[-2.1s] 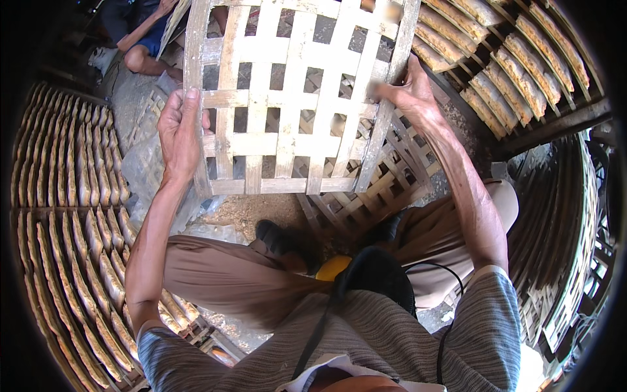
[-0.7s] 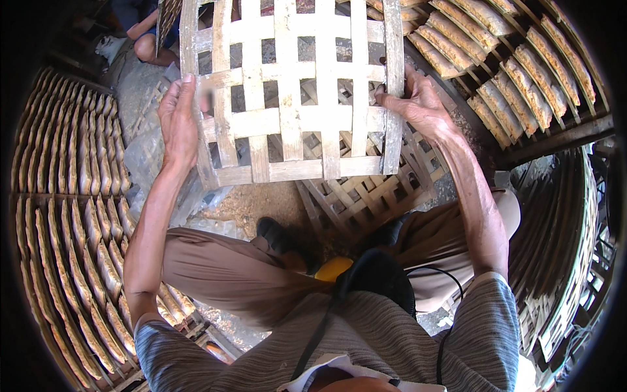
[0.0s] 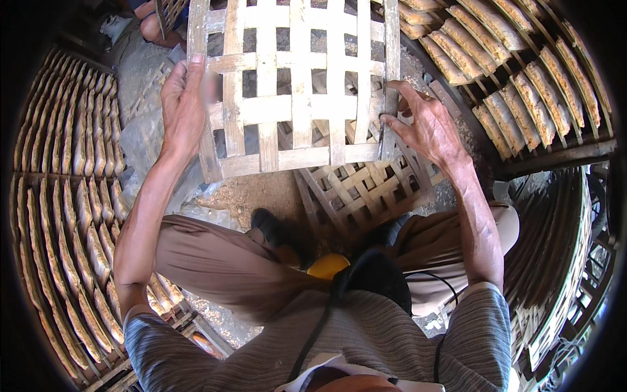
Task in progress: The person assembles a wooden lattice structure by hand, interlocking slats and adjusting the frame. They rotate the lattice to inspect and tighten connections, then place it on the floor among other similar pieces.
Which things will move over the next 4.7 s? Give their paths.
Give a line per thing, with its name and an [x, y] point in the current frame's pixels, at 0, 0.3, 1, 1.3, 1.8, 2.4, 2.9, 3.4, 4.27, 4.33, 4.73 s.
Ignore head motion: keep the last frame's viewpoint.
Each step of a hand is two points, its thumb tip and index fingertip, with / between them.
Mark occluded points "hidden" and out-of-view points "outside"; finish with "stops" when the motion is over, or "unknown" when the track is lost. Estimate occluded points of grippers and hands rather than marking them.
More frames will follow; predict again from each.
woven bamboo lattice tray: [294, 67] [307, 82] [302, 92] [300, 87] [333, 64] [338, 21] [316, 30] outside [236, 3] stops
left hand: [198, 56]/[214, 71] [211, 56]/[225, 68] [208, 56]/[222, 59] [205, 56]/[221, 60] [226, 53]/[239, 64] [224, 62]/[231, 67] [176, 44]/[199, 60] [92, 114]/[128, 101] [93, 133]/[123, 110] [92, 134]/[123, 111] [89, 129]/[127, 120]
right hand: [392, 117]/[394, 82] [391, 135]/[387, 123] [383, 159]/[388, 151] [405, 100]/[422, 92] [447, 59]/[423, 68] [459, 58]/[436, 62] [453, 45]/[440, 41] [406, 60]/[398, 57] [434, 58]/[423, 48] [434, 58]/[422, 47] [437, 52]/[425, 51]

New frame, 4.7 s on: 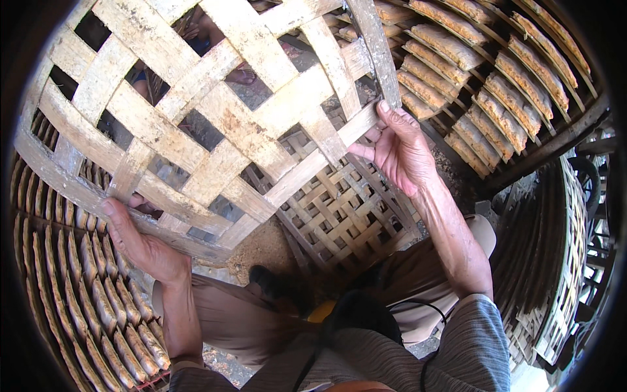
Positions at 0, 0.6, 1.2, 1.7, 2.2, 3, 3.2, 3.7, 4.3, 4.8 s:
woven bamboo lattice tray: [201, 103] [215, 102] [124, 153] [165, 75] [287, 50] [300, 175] [300, 145] [264, 73] [88, 204] [111, 222]
left hand: [103, 206]/[132, 199] [106, 207]/[136, 200] [140, 177]/[173, 184] [190, 163]/[219, 170] [203, 163]/[200, 147] [174, 167]/[174, 149] [242, 171]/[244, 157] [190, 179]/[188, 174] [98, 225]/[82, 220] [69, 263]/[57, 255]
right hand: [381, 107]/[371, 108] [376, 114]/[365, 108] [404, 106]/[400, 96] [420, 99]/[406, 123] [412, 116]/[415, 118] [393, 208]/[378, 190] [397, 147]/[402, 143] [427, 110]/[423, 111] [200, 99]/[207, 111] [143, 150]/[154, 150]

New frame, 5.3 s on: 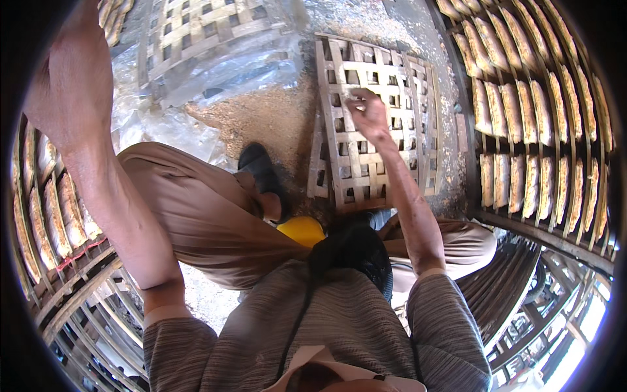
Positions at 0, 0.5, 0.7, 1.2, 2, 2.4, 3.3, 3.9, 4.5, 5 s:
woven bamboo lattice tray with loose slat: [372, 122] [369, 121] [378, 114] [438, 106] [448, 125] [441, 107] [529, 115] [546, 150] [550, 146] [559, 152]
right hand: [348, 98]/[352, 88] [415, 127]/[420, 125] [435, 118]/[435, 115] [487, 101]/[490, 103] [494, 128]/[497, 127] [493, 123]/[498, 124] [557, 147]/[562, 132] [554, 106]/[555, 83] [545, 126]/[549, 101] [529, 122]/[534, 90]

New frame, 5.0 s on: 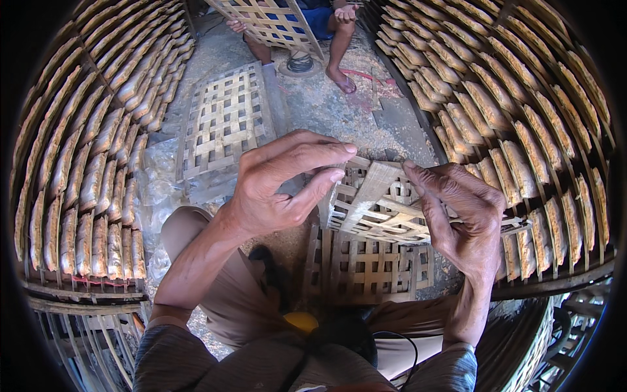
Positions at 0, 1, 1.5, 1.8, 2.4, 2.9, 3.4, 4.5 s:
woven bamboo lattice tray with loose slat: [392, 208] [404, 197] [402, 194] [402, 194] [400, 192] [399, 192] [400, 194] [398, 197]
left hand: [336, 173]/[352, 152] [316, 148]/[319, 144] [313, 153]/[313, 151] [317, 155]/[319, 150] [316, 154]/[319, 146] [314, 154]/[314, 149] [315, 153]/[316, 147] [315, 167]/[321, 159]
right hand: [430, 193]/[415, 167] [494, 212]/[492, 193] [490, 209]/[487, 199] [488, 210]/[485, 198] [484, 215]/[487, 201] [485, 212]/[485, 200] [495, 207]/[486, 201] [473, 200]/[482, 184]

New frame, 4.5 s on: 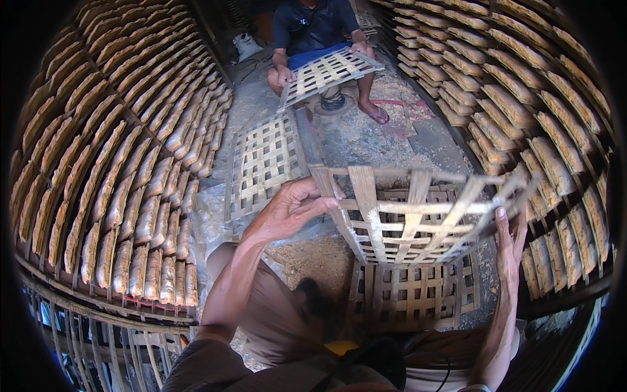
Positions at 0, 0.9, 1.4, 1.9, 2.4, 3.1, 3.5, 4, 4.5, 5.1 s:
left hand: [332, 202]/[338, 194] [279, 153]/[273, 166] [283, 170]/[260, 188] [279, 169]/[258, 187] [280, 169]/[258, 188] [258, 146]/[278, 150] [261, 148]/[296, 128] [331, 179]/[338, 169] [337, 190]/[341, 179] [329, 189]/[332, 162]
right hand: [498, 211]/[510, 191] [496, 213]/[492, 207] [497, 213]/[491, 211] [496, 214]/[491, 212] [495, 214]/[493, 213] [500, 216]/[502, 212] [507, 210]/[503, 211] [512, 209]/[502, 221] [511, 208]/[510, 197] [494, 210]/[492, 198]

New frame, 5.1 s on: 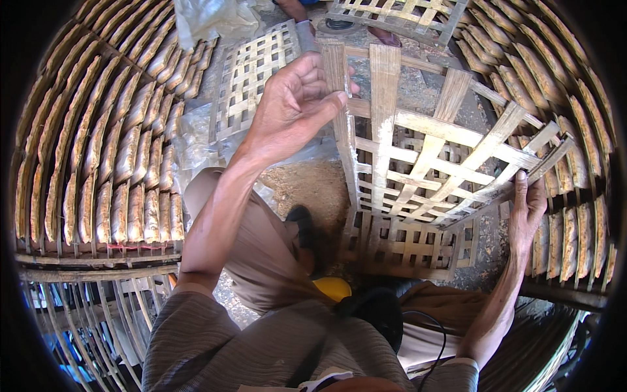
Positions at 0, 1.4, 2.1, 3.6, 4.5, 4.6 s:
woven bamboo lattice tray with loose slat: [431, 152] [429, 155] [446, 150] [442, 157] stops
left hand: [342, 101]/[349, 68] [340, 90]/[340, 73] [361, 135]/[365, 105] [371, 133]/[374, 109] [363, 132]/[370, 100] [362, 132]/[369, 100]
right hand: [523, 173]/[521, 158] [522, 176]/[518, 164] [534, 181]/[529, 175] [531, 182]/[526, 173] stops

